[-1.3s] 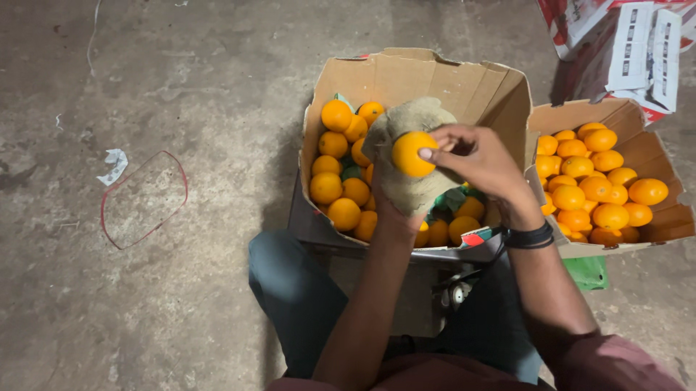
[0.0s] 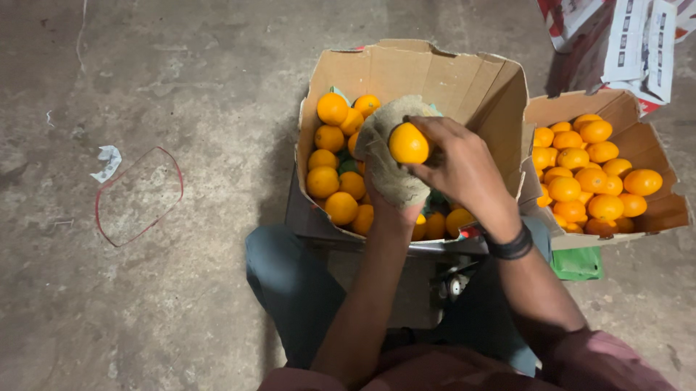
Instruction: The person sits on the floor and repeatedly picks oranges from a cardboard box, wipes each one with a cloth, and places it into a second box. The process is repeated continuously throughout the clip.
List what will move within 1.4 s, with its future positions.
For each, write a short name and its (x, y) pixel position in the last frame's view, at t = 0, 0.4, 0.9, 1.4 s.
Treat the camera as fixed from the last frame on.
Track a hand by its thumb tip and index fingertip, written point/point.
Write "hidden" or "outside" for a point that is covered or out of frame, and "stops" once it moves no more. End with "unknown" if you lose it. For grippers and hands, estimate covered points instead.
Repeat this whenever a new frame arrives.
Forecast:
orange: (409, 144) (408, 151) (409, 153) (391, 159)
right hand: (404, 164)/(412, 117) (402, 152)/(416, 136) (411, 152)/(414, 127) (406, 162)/(401, 127)

